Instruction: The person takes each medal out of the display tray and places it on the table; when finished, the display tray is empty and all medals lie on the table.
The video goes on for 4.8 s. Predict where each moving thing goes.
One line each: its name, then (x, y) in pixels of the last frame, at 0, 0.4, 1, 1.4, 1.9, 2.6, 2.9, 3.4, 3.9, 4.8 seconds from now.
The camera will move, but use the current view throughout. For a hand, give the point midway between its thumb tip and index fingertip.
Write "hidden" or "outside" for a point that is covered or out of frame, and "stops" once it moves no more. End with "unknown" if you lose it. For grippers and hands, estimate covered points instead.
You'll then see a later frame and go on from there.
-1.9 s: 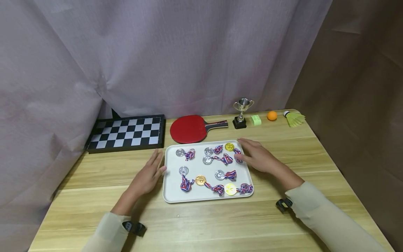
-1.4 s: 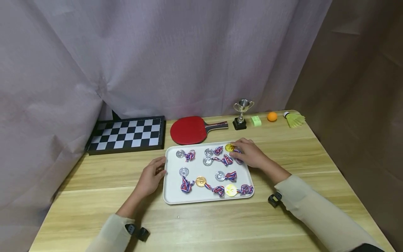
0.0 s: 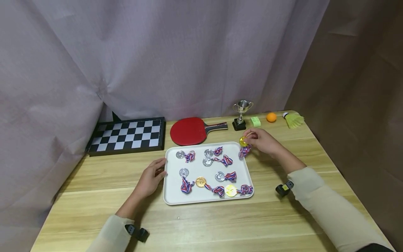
silver medal with striped ribbon: (220, 176) (220, 176) (220, 176) (220, 176) (220, 176) (220, 176) (220, 176) (220, 176) (220, 176) (251, 149)
right hand: (250, 138) (255, 136) (254, 136) (255, 136) (255, 137) (231, 165) (226, 173) (225, 176) (226, 175) (256, 147)

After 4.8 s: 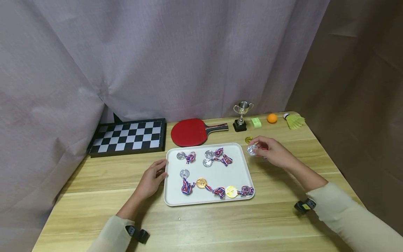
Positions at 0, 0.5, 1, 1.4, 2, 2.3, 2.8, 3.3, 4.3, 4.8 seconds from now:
silver medal with striped ribbon: (252, 150) (274, 137) stops
gold medal with striped ribbon: (231, 192) (231, 192) (231, 192) (231, 192) (231, 192) (231, 192) (231, 192) (231, 192) (232, 192) (234, 184)
right hand: (257, 148) (278, 134) (281, 136) (281, 136) (284, 134) (287, 133) (269, 148) (243, 176) (238, 190) (241, 181)

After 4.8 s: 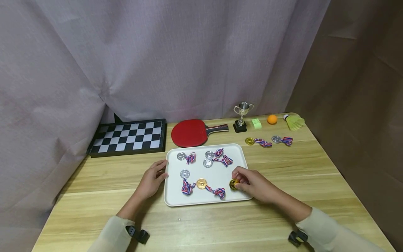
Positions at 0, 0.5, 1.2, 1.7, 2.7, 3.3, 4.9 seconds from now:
gold medal with striped ribbon: (234, 185) (265, 156) (300, 137) stops
right hand: (241, 182) (271, 153) (306, 135) (305, 137) (300, 133) (270, 147) (209, 185)

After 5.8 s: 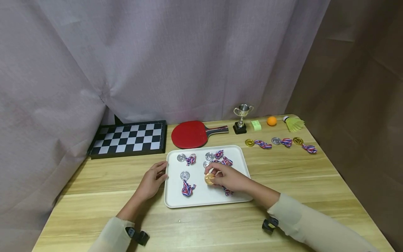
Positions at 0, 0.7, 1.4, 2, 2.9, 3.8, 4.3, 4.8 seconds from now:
bronze medal with striped ribbon: (210, 179) (245, 162) (255, 157) (254, 158) hidden (254, 158) stops
right hand: (215, 177) (250, 159) (259, 155) (259, 155) (234, 155) (213, 165) (213, 168) (216, 168)

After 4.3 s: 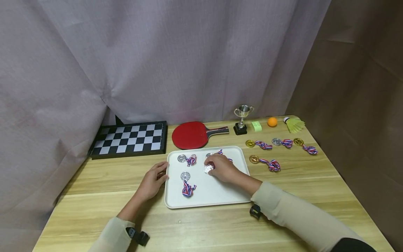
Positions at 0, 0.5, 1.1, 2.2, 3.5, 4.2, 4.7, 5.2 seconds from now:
silver medal with striped ribbon: (208, 169) (209, 169) (220, 165) (286, 154) (284, 159) stops
right hand: (213, 169) (216, 169) (226, 162) (288, 152) (288, 151) (242, 149) (218, 153) (215, 160)

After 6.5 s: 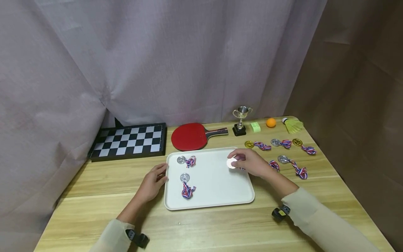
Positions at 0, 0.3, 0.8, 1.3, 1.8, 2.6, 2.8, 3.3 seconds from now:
silver medal with striped ribbon: (232, 163) (258, 159) (302, 157) (307, 161) stops
right hand: (236, 161) (262, 156) (305, 154) (312, 158) (312, 158) (271, 149) (253, 151) (210, 166)

